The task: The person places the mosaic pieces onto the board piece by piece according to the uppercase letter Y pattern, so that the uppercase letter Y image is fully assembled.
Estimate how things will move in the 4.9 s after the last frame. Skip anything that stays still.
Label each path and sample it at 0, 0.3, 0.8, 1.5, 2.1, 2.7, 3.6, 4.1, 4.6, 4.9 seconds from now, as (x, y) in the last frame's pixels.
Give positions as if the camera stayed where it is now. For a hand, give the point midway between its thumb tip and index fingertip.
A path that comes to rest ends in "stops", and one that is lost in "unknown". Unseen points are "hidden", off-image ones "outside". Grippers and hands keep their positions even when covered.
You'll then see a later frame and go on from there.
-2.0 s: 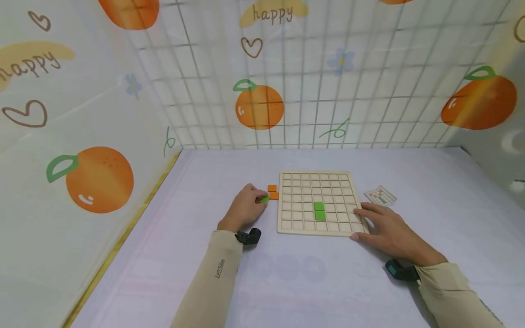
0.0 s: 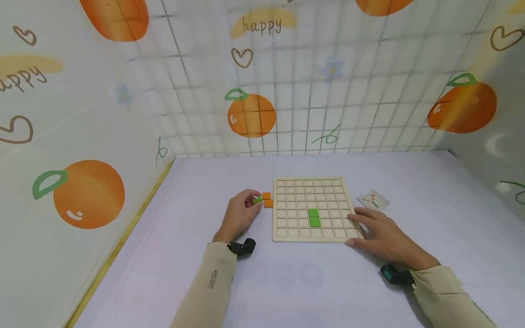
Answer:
green square mosaic tile: (258, 200) (257, 199) (255, 196) (262, 197) (270, 197) (271, 198) (280, 200) (290, 197) (294, 196) (297, 198)
left hand: (260, 200) (259, 198) (258, 194) (263, 194) (269, 195) (272, 196) (280, 199) (288, 195) (293, 195) (296, 196)

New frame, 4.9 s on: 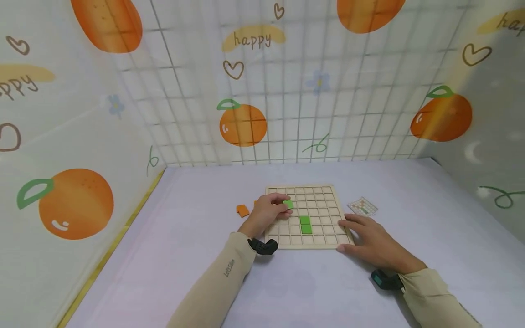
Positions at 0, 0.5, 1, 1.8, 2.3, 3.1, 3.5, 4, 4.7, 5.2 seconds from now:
green square mosaic tile: (289, 204) (293, 204) (297, 203) (302, 207) (303, 209) stops
left hand: (287, 202) (292, 202) (295, 201) (299, 204) (301, 205) stops

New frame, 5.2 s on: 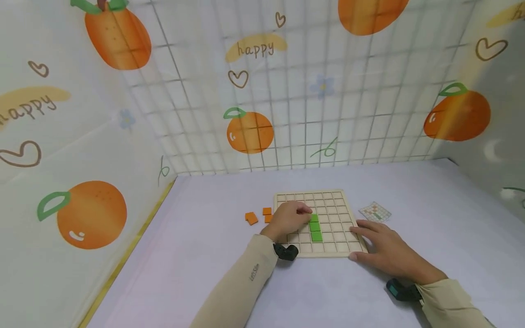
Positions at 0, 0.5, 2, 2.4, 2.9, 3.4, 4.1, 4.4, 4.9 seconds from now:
left hand: (310, 214) (302, 207) (246, 207) (246, 212) (249, 216) stops

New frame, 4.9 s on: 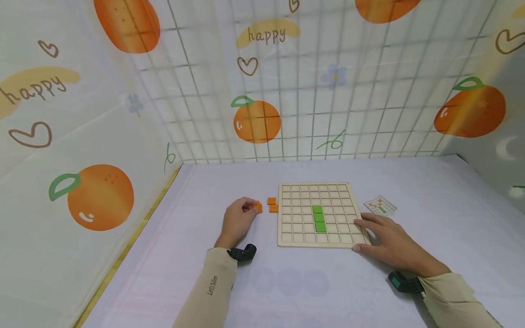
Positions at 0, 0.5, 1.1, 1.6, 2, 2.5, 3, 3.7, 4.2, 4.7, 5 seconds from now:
orange square mosaic tile: (258, 209) (256, 206) (256, 204) (259, 201) (261, 199) (271, 202) (284, 204) (296, 195) (301, 199) stops
left hand: (255, 207) (252, 204) (250, 201) (258, 199) (262, 199) (272, 202) (283, 203) (294, 196) (299, 199) stops

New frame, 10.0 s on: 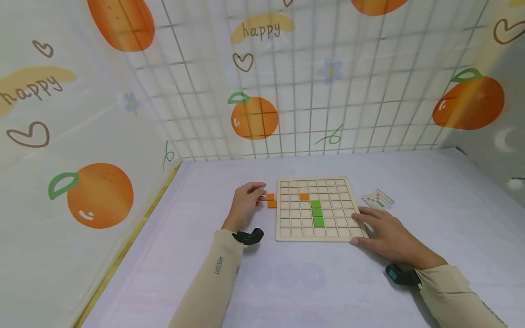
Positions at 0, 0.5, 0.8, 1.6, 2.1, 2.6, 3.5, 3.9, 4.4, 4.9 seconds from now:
orange square mosaic tile: (255, 200) (255, 200) (255, 200) (254, 200) (254, 199) (254, 199) (248, 192) stops
left hand: (263, 187) (247, 189) (250, 195) (254, 200) (254, 201) (254, 201) (248, 192) (245, 191) (248, 191) (250, 191)

